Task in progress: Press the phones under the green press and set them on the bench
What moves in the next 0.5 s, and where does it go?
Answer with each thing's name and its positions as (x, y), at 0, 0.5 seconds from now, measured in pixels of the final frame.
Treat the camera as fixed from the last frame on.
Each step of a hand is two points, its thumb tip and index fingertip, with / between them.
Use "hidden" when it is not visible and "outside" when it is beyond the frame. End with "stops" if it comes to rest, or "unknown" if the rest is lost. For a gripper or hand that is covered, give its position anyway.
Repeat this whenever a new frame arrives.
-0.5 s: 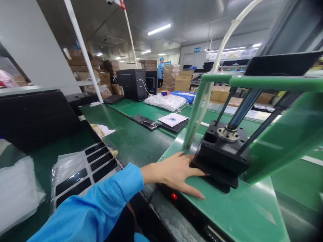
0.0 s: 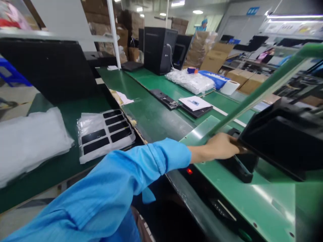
black phone with yellow tab: (239, 147) (145, 154)
left hand: (243, 151)/(241, 152) (137, 156)/(141, 150)

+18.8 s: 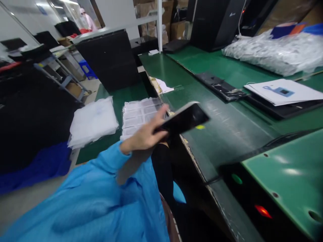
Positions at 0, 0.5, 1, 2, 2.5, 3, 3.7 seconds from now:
black phone with yellow tab: (182, 121) (155, 123) (159, 126) (154, 124) stops
left hand: (167, 133)/(170, 112) (156, 123)/(156, 122) (158, 128)/(158, 124) (131, 139)/(132, 136) (130, 139)/(132, 138) (132, 140)/(133, 138) (132, 143)/(134, 139)

